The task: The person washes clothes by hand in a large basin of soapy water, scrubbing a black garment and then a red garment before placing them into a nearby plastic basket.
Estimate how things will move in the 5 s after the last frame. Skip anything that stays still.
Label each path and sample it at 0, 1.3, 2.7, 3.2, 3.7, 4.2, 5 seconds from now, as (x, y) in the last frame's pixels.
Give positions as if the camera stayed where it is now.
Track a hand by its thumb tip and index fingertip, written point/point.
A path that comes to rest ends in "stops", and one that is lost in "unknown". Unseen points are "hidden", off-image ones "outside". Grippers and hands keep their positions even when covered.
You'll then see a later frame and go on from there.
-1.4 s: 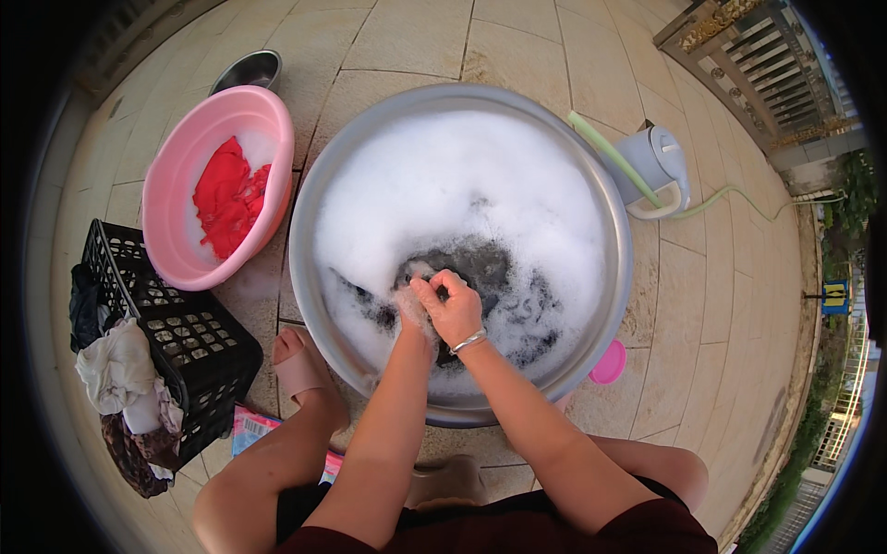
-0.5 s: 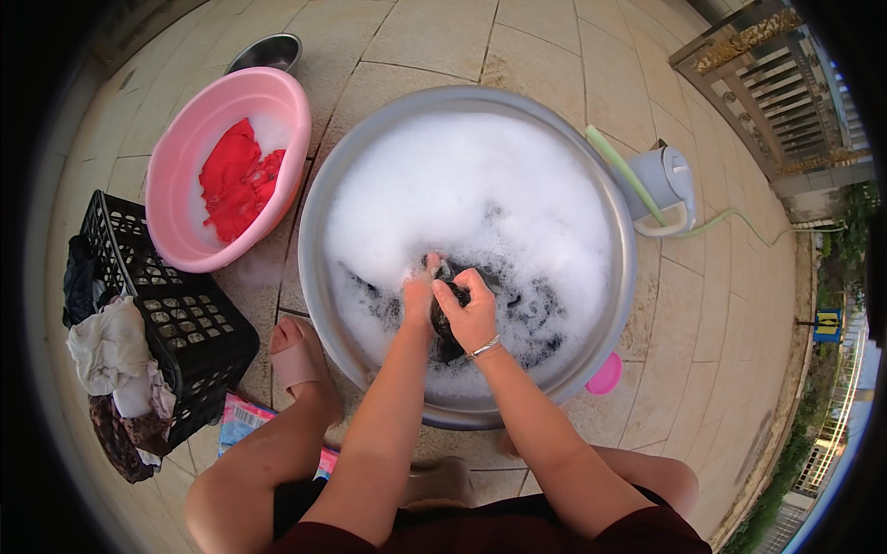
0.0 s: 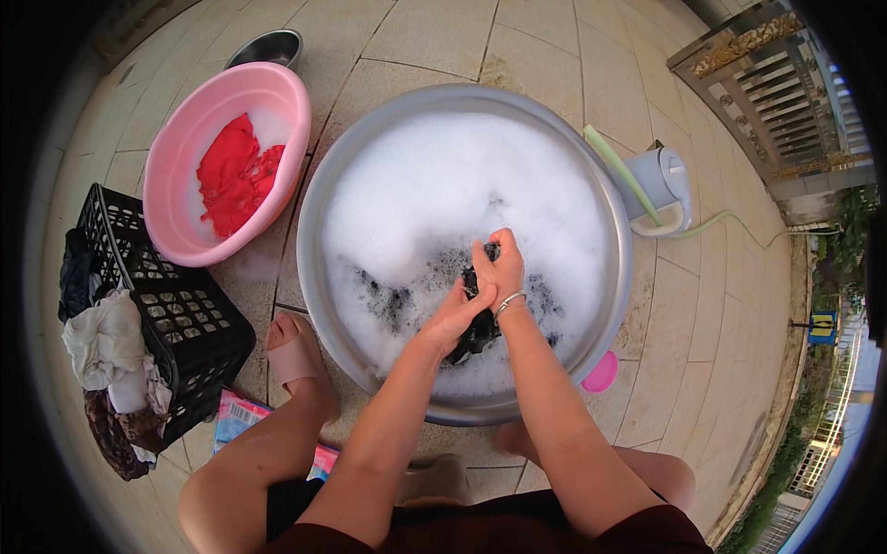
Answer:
black garment: (477, 312) (435, 298) (456, 280) (480, 271) (495, 283) (467, 275) (466, 251)
left hand: (478, 275)/(485, 282) (414, 270)/(419, 275) (431, 265)/(442, 270) (496, 316)/(489, 307) (454, 298)/(454, 303) (440, 290)/(453, 291) (376, 281)/(367, 288)
right hand: (475, 244)/(489, 244) (458, 276)/(469, 277) (472, 251)/(483, 260) (487, 271)/(499, 284) (523, 269)/(516, 265) (438, 296)/(464, 287) (497, 255)/(520, 240)

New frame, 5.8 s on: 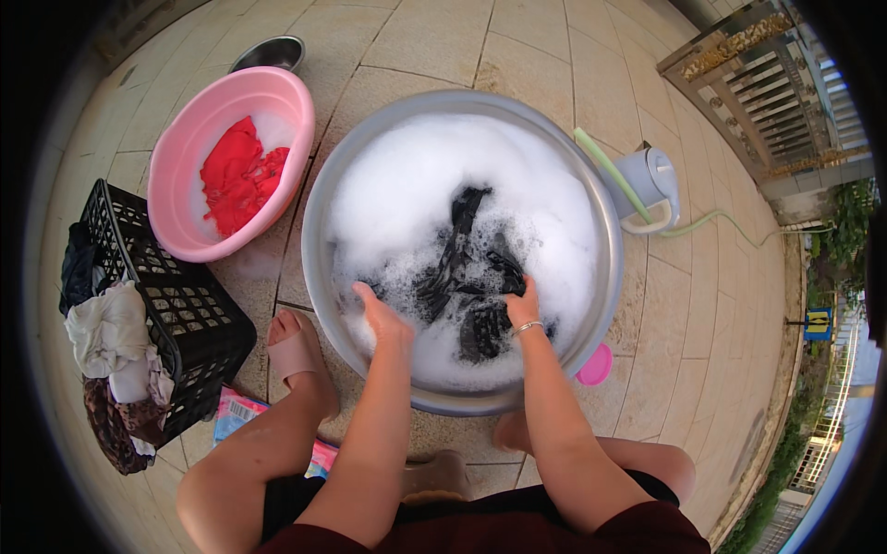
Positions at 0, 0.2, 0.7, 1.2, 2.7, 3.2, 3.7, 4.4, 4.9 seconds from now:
black garment: (468, 277) (464, 278) (479, 319) (483, 308) (514, 238) (458, 247) (416, 234) (454, 267) (461, 283)
left hand: (355, 282)/(378, 289) (420, 284)/(414, 284) (460, 274)/(482, 265) (514, 348)/(513, 309) (531, 340)/(497, 222) (525, 342)/(519, 293) (511, 274)/(496, 250) (447, 262)/(458, 249) (494, 298)/(488, 276)
right hand: (503, 289)/(508, 282) (459, 306)/(475, 293) (477, 343)/(495, 300) (502, 284)/(504, 283) (482, 321)/(511, 259) (473, 319)/(500, 250) (459, 312)/(494, 246) (533, 300)/(529, 243) (524, 273)/(500, 261)

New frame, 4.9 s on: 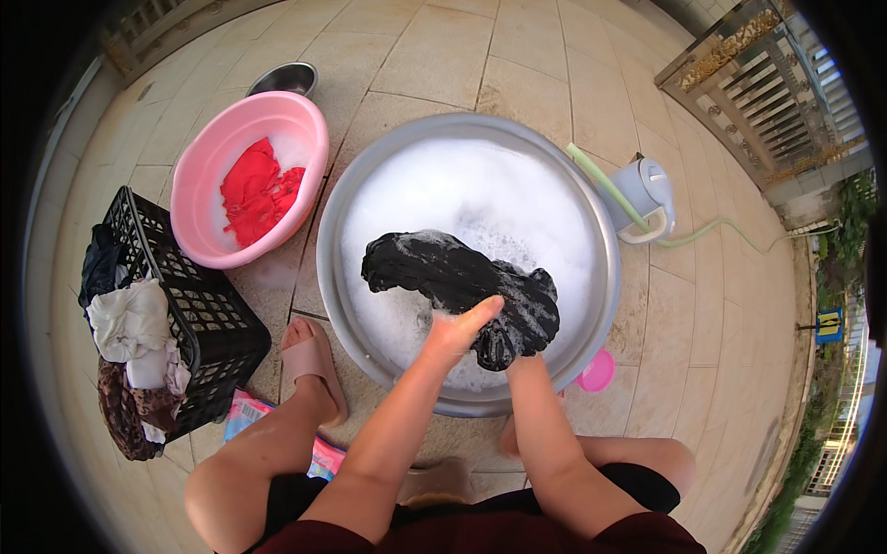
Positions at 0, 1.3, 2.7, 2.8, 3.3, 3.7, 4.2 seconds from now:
black garment: (467, 287) (391, 263) (103, 246) (103, 246) (114, 237) (107, 225) (104, 228)
dark navy garment: (100, 263) (100, 263) (82, 304) (84, 308) (69, 334) stops
left hand: (497, 299)/(492, 280) (183, 159)/(181, 148) (93, 314)/(83, 318) (100, 317)/(87, 315) (126, 276)/(101, 226) (104, 240)/(86, 248) (108, 264)/(85, 241)
right hand: (526, 279)/(504, 268) (420, 256)/(406, 244) (122, 245)/(116, 216) (164, 235)/(166, 217) (338, 290)/(341, 290) (385, 302)/(386, 302) (388, 319)/(390, 319)

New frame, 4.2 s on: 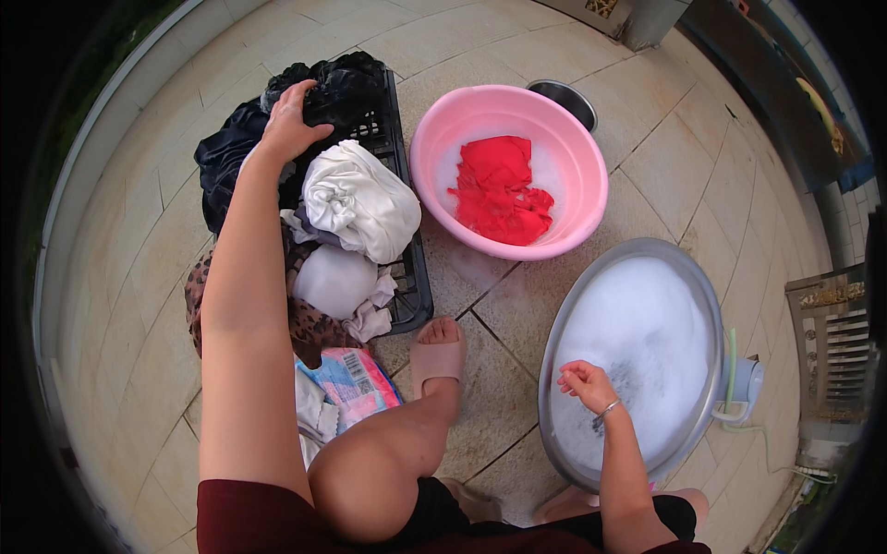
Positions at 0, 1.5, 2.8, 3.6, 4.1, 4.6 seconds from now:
black garment: (337, 90) (320, 99) stops
black plastic crate: (340, 205) (340, 205) (340, 205) (340, 205) (340, 205) (349, 224)
dark navy garment: (227, 159) (247, 174) (224, 183) stops
small light grey cloth: (315, 413) (315, 413) (295, 416) (295, 369) (308, 372) (324, 374)
left hand: (325, 129)/(308, 83) (285, 185)/(277, 185) (331, 441)/(316, 421) (347, 385)/(343, 378) (429, 353)/(428, 344) (424, 311)/(420, 297)
right hand: (566, 374)/(562, 373) (564, 384)/(562, 383) (558, 425)/(561, 414) (541, 435)/(544, 423) (568, 433)/(571, 429) (551, 417)/(556, 404)

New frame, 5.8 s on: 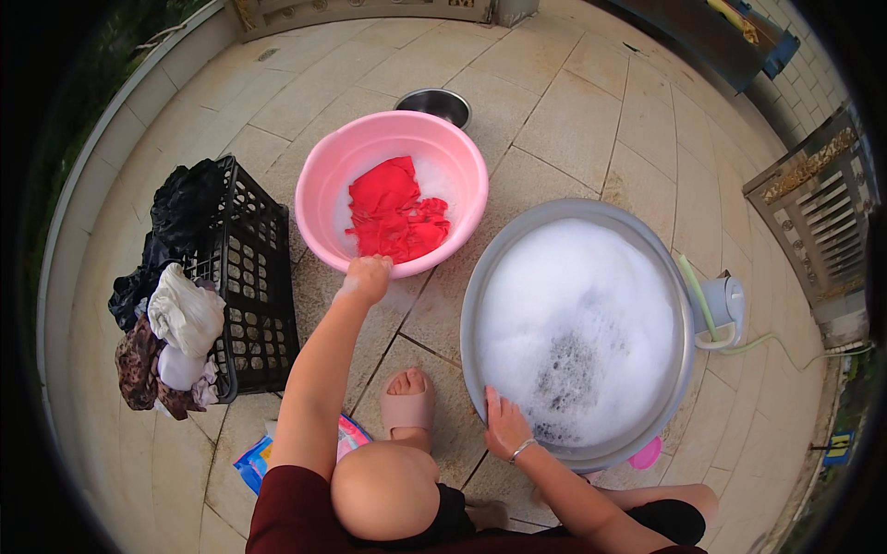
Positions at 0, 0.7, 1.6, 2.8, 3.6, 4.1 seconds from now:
red garment: (395, 209) (395, 209) (385, 309) (344, 307) stops
pink plastic basin: (392, 194) (370, 267) (362, 297) (372, 289) (388, 220) (453, 212)
left hand: (379, 274)/(383, 268) (361, 370)/(366, 362) (391, 331)/(388, 321) (300, 358)/(293, 345) (292, 280)/(285, 246) (419, 285)/(411, 271)
right hand: (493, 421)/(493, 388) (493, 426)/(496, 386) (484, 421)/(499, 382) (454, 240)/(464, 230) (519, 263)/(519, 257) (511, 274)/(502, 273)

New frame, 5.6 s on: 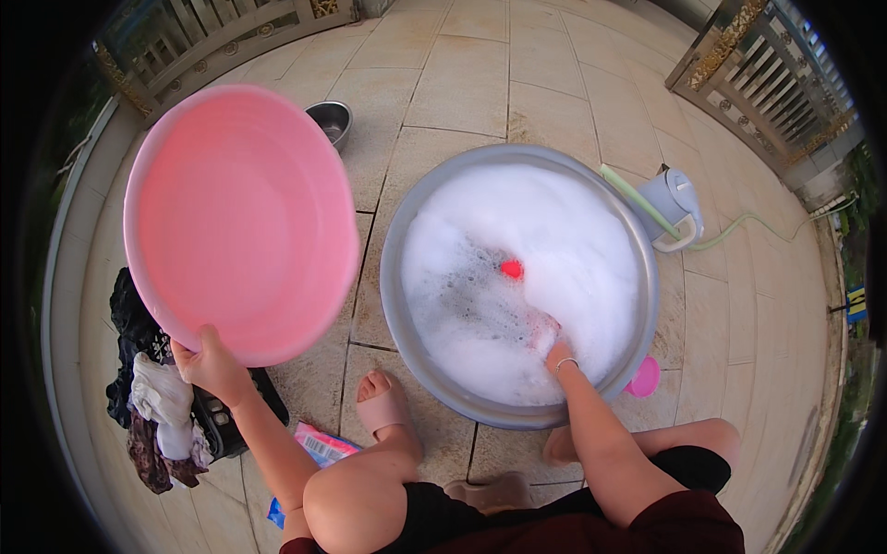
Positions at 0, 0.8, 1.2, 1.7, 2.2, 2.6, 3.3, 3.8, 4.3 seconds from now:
red garment: (527, 298) (537, 336) (519, 343) (473, 331) (480, 330) (506, 341) (490, 325) (503, 339) (522, 338)
pink plastic basin: (241, 224) (285, 249) (295, 245) stops
left hand: (206, 323)/(194, 315) (287, 320)/(295, 322) (422, 285)/(422, 305) (497, 290)/(512, 314) (490, 312)/(505, 309) (483, 340)/(482, 338) (496, 326)/(499, 326) (497, 336)/(507, 335) (516, 312)/(524, 319)
right hand: (541, 357)/(548, 353) (530, 360)/(539, 358) (521, 357)/(521, 349) (487, 328)/(494, 324) (500, 324)/(502, 332) (530, 330)/(536, 332) (508, 320)/(512, 333) (517, 326)/(534, 305) (524, 309)/(521, 325)

